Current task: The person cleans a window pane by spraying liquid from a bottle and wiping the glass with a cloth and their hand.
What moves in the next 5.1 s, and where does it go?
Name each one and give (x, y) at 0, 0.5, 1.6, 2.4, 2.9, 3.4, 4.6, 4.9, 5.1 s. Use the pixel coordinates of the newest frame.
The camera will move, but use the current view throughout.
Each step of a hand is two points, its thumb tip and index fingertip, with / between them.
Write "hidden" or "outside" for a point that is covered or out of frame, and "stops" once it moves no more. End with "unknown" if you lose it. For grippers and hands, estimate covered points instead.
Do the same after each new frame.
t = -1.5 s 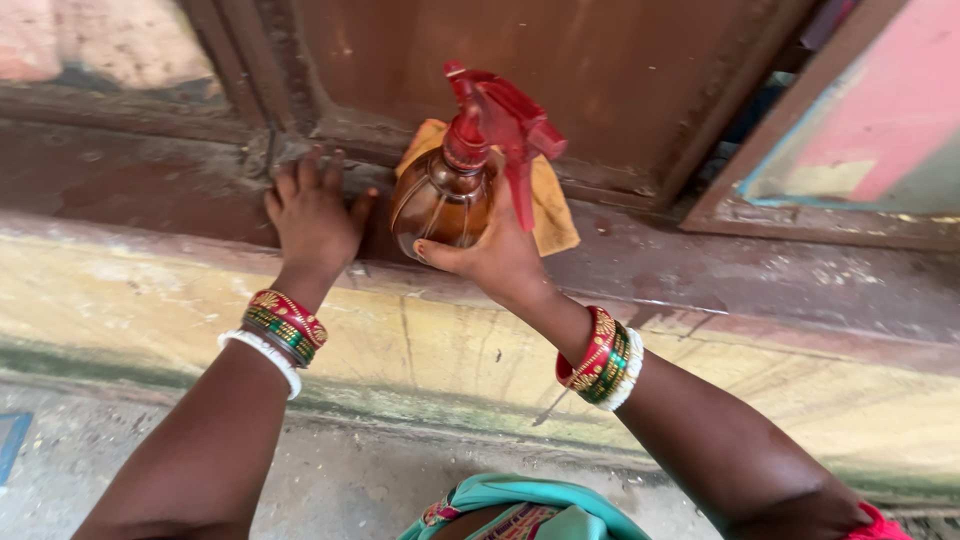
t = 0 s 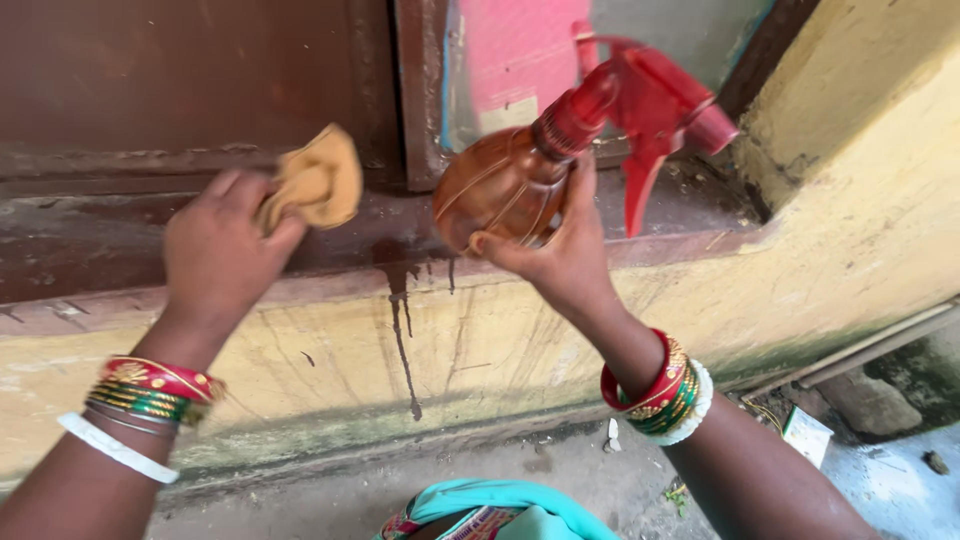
amber spray bottle with red trigger: (547, 147) (759, 145) (491, 117) (484, 116) (622, 145) (634, 116) (602, 109) (591, 92) (584, 103)
orange cleaning cloth: (312, 183) (548, 194) (532, 178) (637, 104) (703, 164) (670, 206) (676, 151) (799, 48) outside
left hand: (291, 208)/(271, 191) (560, 227)/(564, 200) (506, 184)/(494, 116) (513, 169)/(465, 101) (638, 145)/(618, 104) (643, 97)/(638, 62) (617, 111)/(605, 10) (600, 86)/outside (595, 100)/(584, 2)
right hand: (480, 240)/(554, 135) (649, 219)/(752, 139) (548, 195)/(567, 166) (604, 156)/(593, 148) (631, 168)/(583, 174) (589, 198)/(549, 206) (604, 174)/(563, 191) (703, 101)/(649, 94) (762, 59)/(727, 31)

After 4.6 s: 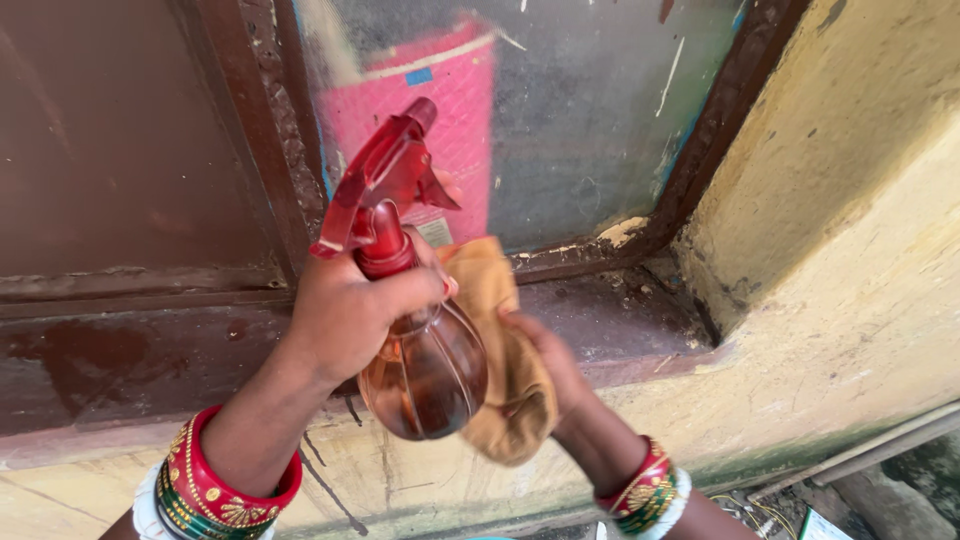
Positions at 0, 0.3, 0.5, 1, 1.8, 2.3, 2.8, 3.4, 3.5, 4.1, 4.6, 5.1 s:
amber spray bottle with red trigger: (405, 300) (394, 277) (389, 288) (335, 158) outside outside outside (480, 128) (472, 159) (404, 249) (314, 254) (282, 251)
orange cleaning cloth: (498, 353) (559, 283) (607, 234) (685, 66) outside outside outside outside (752, 2) (701, 50) (525, 88) (565, 96)
left hand: (445, 289)/(433, 173) (430, 257)/(414, 162) (424, 272)/(406, 166) (382, 138)/outside outside outside outside (545, 68)/outside (519, 114)/(520, 36) (444, 202)/(423, 139) (347, 214)/(288, 79) (323, 213)/(292, 93)
right hand: (496, 316)/(456, 329) (588, 250)/(539, 233) (642, 212)/(611, 175) (731, 51)/outside outside outside outside outside (774, 17)/outside (725, 64)/(740, 24) (495, 121)/(519, 55) (537, 117)/(591, 53)

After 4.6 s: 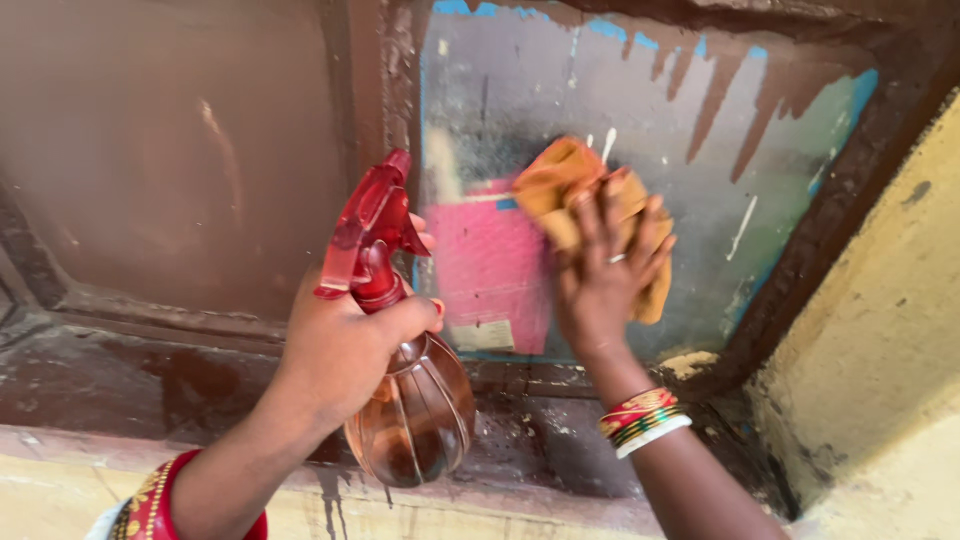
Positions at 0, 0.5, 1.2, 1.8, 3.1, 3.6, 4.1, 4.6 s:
amber spray bottle with red trigger: (396, 337) (374, 332) (395, 322) (419, 328) (397, 185) (370, 134) (365, 144) (366, 127)
orange cleaning cloth: (597, 222) (634, 231) (486, 178) (625, 220) hidden hidden outside outside
left hand: (428, 310)/(409, 207) (411, 308)/(409, 217) (434, 302)/(430, 251) (455, 313)/(440, 204) (441, 157)/(442, 29) (424, 110)/outside (414, 115)/outside (417, 103)/outside
right hand: (567, 244)/(594, 196) (606, 245)/(661, 199) (474, 212)/(451, 161) (574, 230)/(630, 186) unknown

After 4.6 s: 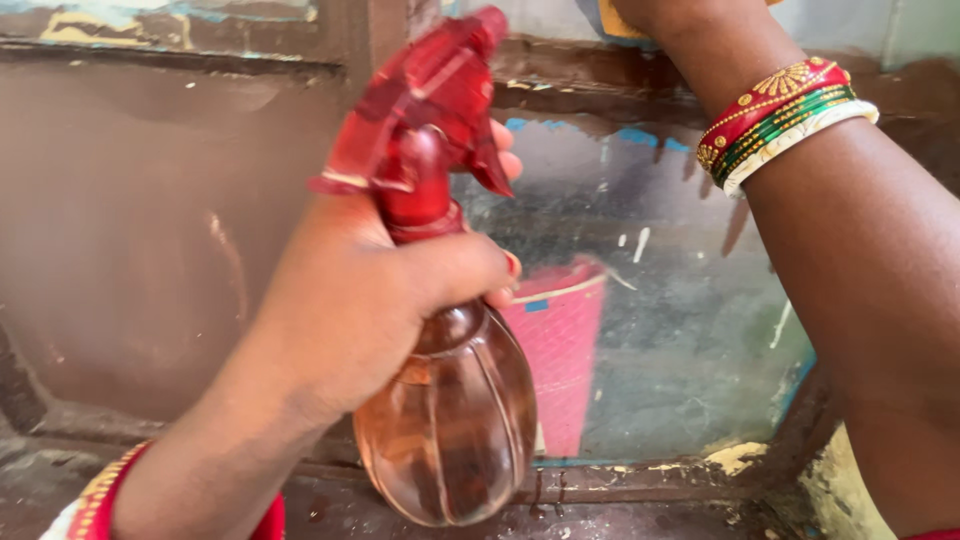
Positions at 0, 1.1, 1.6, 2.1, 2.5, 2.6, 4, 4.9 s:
amber spray bottle with red trigger: (438, 297) (412, 243) (424, 297) (374, 366) (368, 439) (370, 455) (357, 534) (260, 490)
orange cleaning cloth: (638, 9) hidden hidden (780, 136) (543, 217) (582, 234) (567, 336) (566, 338)
left hand: (498, 270)/(493, 78) (470, 205)/(502, 122) (483, 269)/(508, 156) (426, 346)/(446, 249) (416, 418)/(411, 271) (419, 442)/(407, 290) (383, 522)/(385, 440) (294, 471)/(289, 402)
right hand: (614, 60)/(613, 76) outside unknown

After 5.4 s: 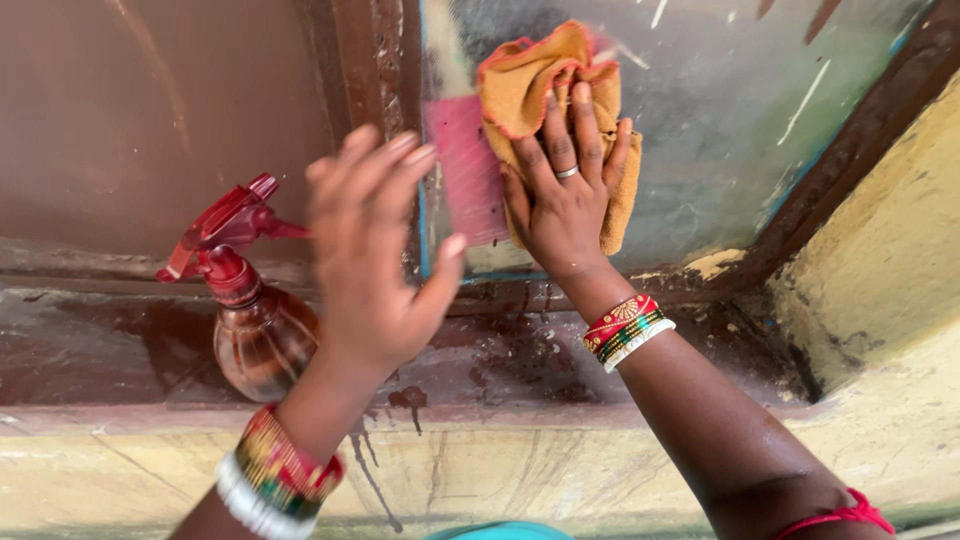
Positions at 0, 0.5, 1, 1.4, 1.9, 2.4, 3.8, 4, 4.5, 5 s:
orange cleaning cloth: (561, 132) (590, 86) (681, 61) (801, 26) (687, 119) (571, 132) (610, 164) (647, 153) (594, 100) (752, 111)
left hand: (451, 241)/(421, 162) (594, 105)/outside (554, 61)/outside (546, 83)/outside (532, 127)/(506, 46) (547, 170)/(492, 55) (546, 167)/(500, 56) (547, 166)/(502, 59) (541, 177)/(490, 67) (527, 164)/(478, 88)
right hand: (510, 163)/(516, 130) (525, 143)/(528, 77) (621, 100)/(646, 42) (741, 30)/outside (634, 156)/(646, 128) (529, 180)/(523, 141) (575, 194)/(590, 147) (593, 197)/(619, 153) (555, 130)/(581, 69) (689, 124)/(742, 74)

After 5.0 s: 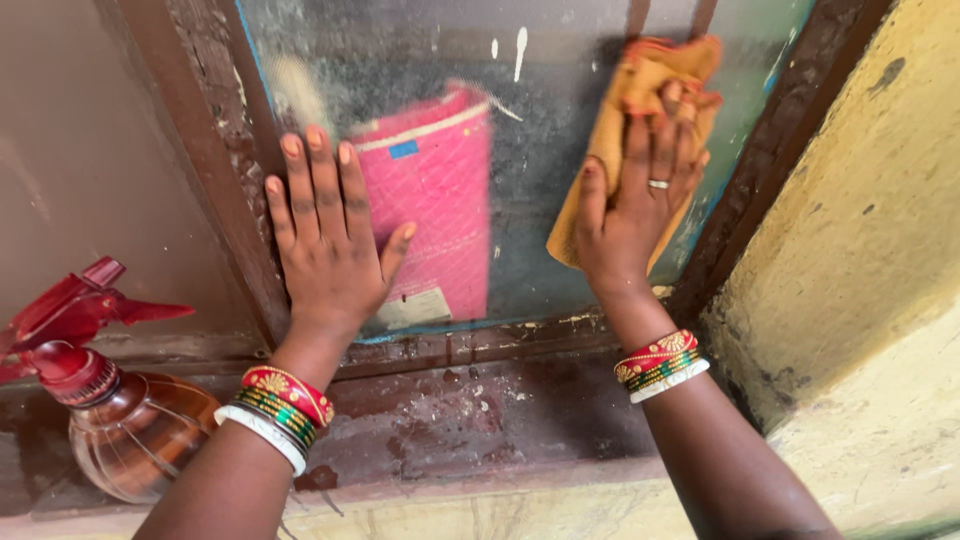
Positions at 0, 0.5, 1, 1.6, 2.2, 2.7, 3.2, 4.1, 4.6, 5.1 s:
orange cleaning cloth: (638, 150) (536, 225) (481, 144) (634, 192) (570, 205) (448, 212) (559, 146) (579, 220) (559, 178) (545, 0)
left hand: (413, 218)/(341, 145) (415, 241)/(341, 155) (420, 258)/(336, 165) (420, 241)/(338, 159) (419, 249)/(341, 159) (422, 267)/(339, 168) (421, 263)/(348, 171) (422, 255)/(349, 170) (432, 244)/(350, 160) (441, 56)/outside
right hand: (579, 166)/(622, 114) (495, 262)/(504, 226) (440, 191)/(443, 130) (584, 200)/(628, 157) (516, 233)/(535, 200) (412, 248)/(402, 215) (510, 159)/(532, 108) (521, 226)/(564, 179) (518, 200)/(526, 152) (480, 9)/outside

